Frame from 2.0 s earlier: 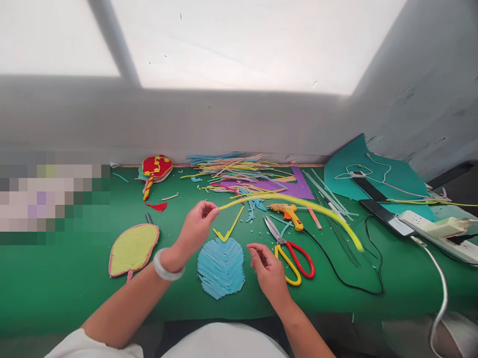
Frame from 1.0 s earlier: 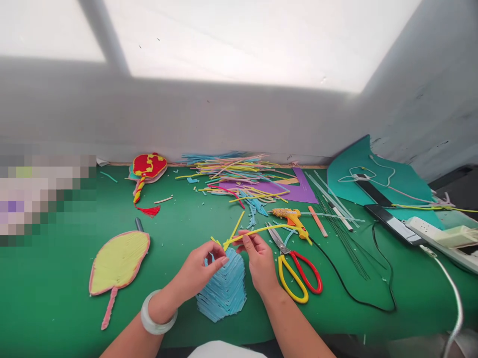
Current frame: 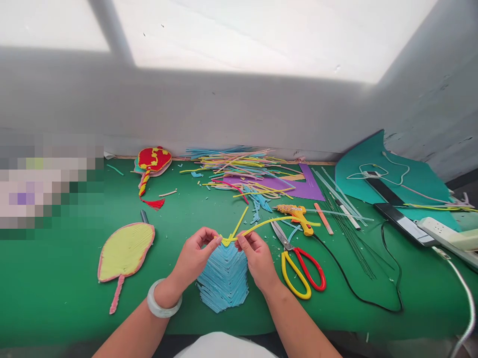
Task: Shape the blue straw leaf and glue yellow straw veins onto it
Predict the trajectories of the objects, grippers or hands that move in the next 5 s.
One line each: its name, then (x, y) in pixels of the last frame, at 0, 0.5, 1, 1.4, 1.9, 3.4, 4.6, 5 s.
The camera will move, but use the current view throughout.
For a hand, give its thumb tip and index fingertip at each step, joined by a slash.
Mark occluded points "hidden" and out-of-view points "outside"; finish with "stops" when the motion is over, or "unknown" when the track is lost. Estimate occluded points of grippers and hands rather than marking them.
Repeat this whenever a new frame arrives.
long yellow straw: (269, 221) (271, 223) (259, 222) (257, 225) (248, 214) (237, 216) (243, 214) (241, 215)
short V-shaped yellow straw piece: (238, 226) (238, 226) (238, 226) (238, 226) (238, 226) (238, 226) (231, 236) (229, 237)
left hand: (223, 236)/(218, 240) (220, 236)/(216, 240) (215, 236)/(211, 242) (212, 236)/(213, 242) (218, 237)/(216, 244) (221, 240)/(218, 246) (216, 234)/(216, 240) (214, 235)/(213, 241)
right hand: (239, 234)/(236, 239) (237, 236)/(236, 239) (227, 244)/(232, 255) (227, 244)/(230, 253) (232, 238)/(234, 252) (223, 259)/(225, 267) (235, 233)/(240, 230) (233, 235)/(238, 230)

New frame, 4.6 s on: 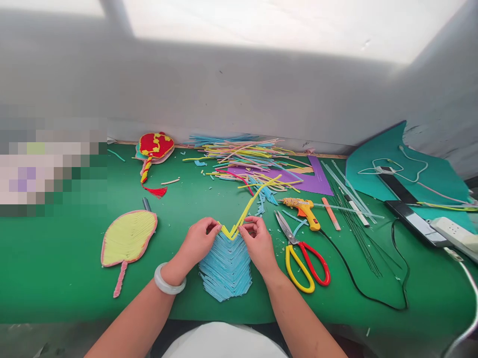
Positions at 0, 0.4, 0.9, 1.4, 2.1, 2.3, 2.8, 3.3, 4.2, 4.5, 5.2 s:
left hand: (220, 225)/(219, 230) (217, 225)/(216, 231) (218, 225)/(217, 230) (218, 225)/(217, 231) (218, 225)/(217, 231) (218, 225)/(217, 230) (217, 225)/(217, 231) (218, 225)/(217, 230) (238, 266)/(237, 239) stops
right hand: (239, 225)/(245, 222) (237, 226)/(242, 222) (238, 227)/(241, 221) (239, 234)/(231, 230) (237, 236)/(234, 230) (236, 237)/(234, 231) (234, 237)/(235, 231) (232, 237)/(235, 231) (237, 237)/(235, 230) (238, 238)/(235, 231) (240, 214)/(244, 225)

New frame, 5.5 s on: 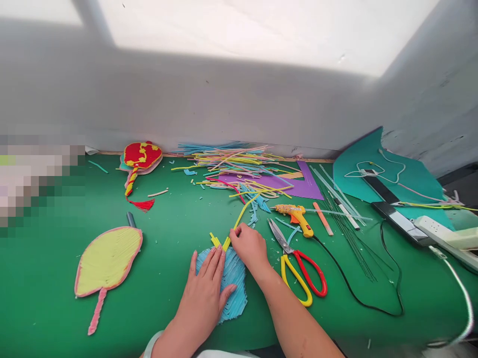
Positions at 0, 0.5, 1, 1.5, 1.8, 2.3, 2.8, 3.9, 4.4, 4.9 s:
long yellow straw: (243, 211) (246, 215) (246, 217) (246, 215) (244, 217) (240, 217) (231, 213) (231, 213) (236, 209) (235, 207)
short V-shaped yellow straw piece: (228, 240) (230, 236) (231, 237) (232, 233) (231, 233) (230, 232) (225, 230) (229, 229) stops
blue straw leaf: (227, 280) (227, 280) (227, 280) (227, 280) (227, 280) (227, 280) (227, 280) (213, 272) (189, 215) (173, 191)
left hand: (231, 281)/(229, 254) (232, 281)/(229, 254) (233, 281)/(227, 254) (230, 280)/(228, 254) (227, 278)/(227, 252) (217, 269)/(213, 245) (217, 268)/(214, 246) (234, 301)/(244, 277) (204, 231)/(211, 220) (191, 199)/(192, 188)
right hand: (234, 231)/(235, 237) (237, 233)/(238, 239) (235, 233)/(238, 235) (237, 232)/(238, 236) (239, 231)/(239, 239) (226, 236)/(231, 244) (225, 240)/(226, 245) (231, 236)/(236, 244) stops

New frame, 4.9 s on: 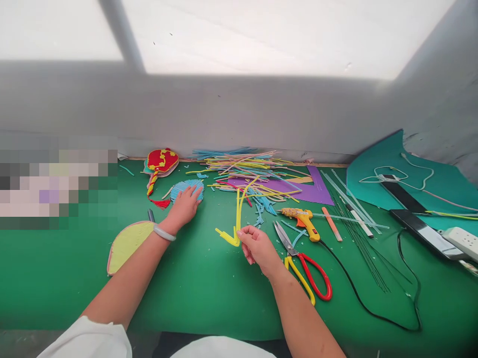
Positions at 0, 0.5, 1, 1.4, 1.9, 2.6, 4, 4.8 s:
long yellow straw: (240, 207) (231, 204) (217, 209) (216, 212) (215, 209) (216, 214) stops
short V-shaped yellow straw piece: (237, 225) (228, 221) (217, 221) (218, 223) (216, 221) (221, 228) stops
left hand: (202, 199)/(203, 189) (227, 240)/(225, 247) (229, 246)/(221, 252) (228, 244)/(221, 250) (228, 242)/(222, 248) (218, 239)/(218, 243) (225, 254)/(232, 257) (221, 246)/(222, 252)
right hand: (236, 231)/(240, 239) (229, 239)/(233, 244) (226, 240)/(230, 245) (228, 240)/(230, 246) (228, 242)/(231, 247) (234, 245)/(236, 250) stops

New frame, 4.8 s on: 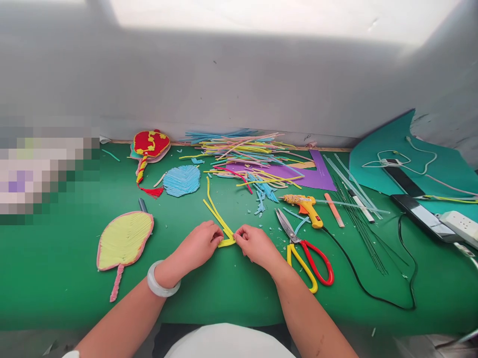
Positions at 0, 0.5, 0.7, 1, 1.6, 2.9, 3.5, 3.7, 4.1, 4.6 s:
long yellow straw: (213, 206) (212, 204) (206, 206) (210, 208) (214, 206) (250, 178) (252, 185) (236, 195) (234, 197) (237, 199)
short V-shaped yellow straw piece: (218, 220) (217, 217) (212, 220) (214, 221) (218, 219) (248, 201) (248, 209) (234, 217) (232, 217) (238, 217)
blue straw leaf: (182, 180) (182, 180) (182, 180) (182, 180) (182, 180) (182, 180) (227, 246) (230, 255) (231, 263) (234, 261)
left hand: (221, 236)/(221, 243) (224, 243)/(223, 243) (223, 243)/(222, 244) (226, 243)/(222, 246) (221, 243)/(222, 244) (191, 187)/(189, 181) (237, 271)/(240, 254) (233, 270)/(240, 255) (218, 235)/(225, 227) (232, 236)/(236, 229)
right hand: (237, 236)/(237, 242) (236, 237)/(236, 242) (235, 234)/(233, 242) (235, 236)/(233, 241) (234, 232)/(232, 240) (247, 215)/(246, 221) (246, 222)/(247, 229) (233, 230)/(236, 237) (230, 228)/(232, 233) (248, 259)/(244, 253)

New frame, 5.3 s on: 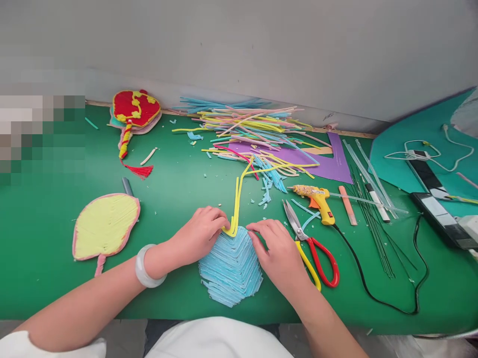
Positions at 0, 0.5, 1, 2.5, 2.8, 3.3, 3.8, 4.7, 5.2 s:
left hand: (217, 227)/(228, 232) (221, 225)/(221, 224) (220, 220)/(219, 228) (226, 218)/(223, 225) (226, 219)/(223, 226) (226, 219)/(223, 225) (226, 219)/(225, 224) stops
right hand: (252, 233)/(245, 231) (237, 237)/(234, 238) (237, 237)/(235, 240) (234, 247)/(236, 254) (239, 239)/(232, 236) (237, 239)/(230, 232) (237, 239)/(230, 233) (253, 229)/(244, 226) (242, 230)/(246, 231)

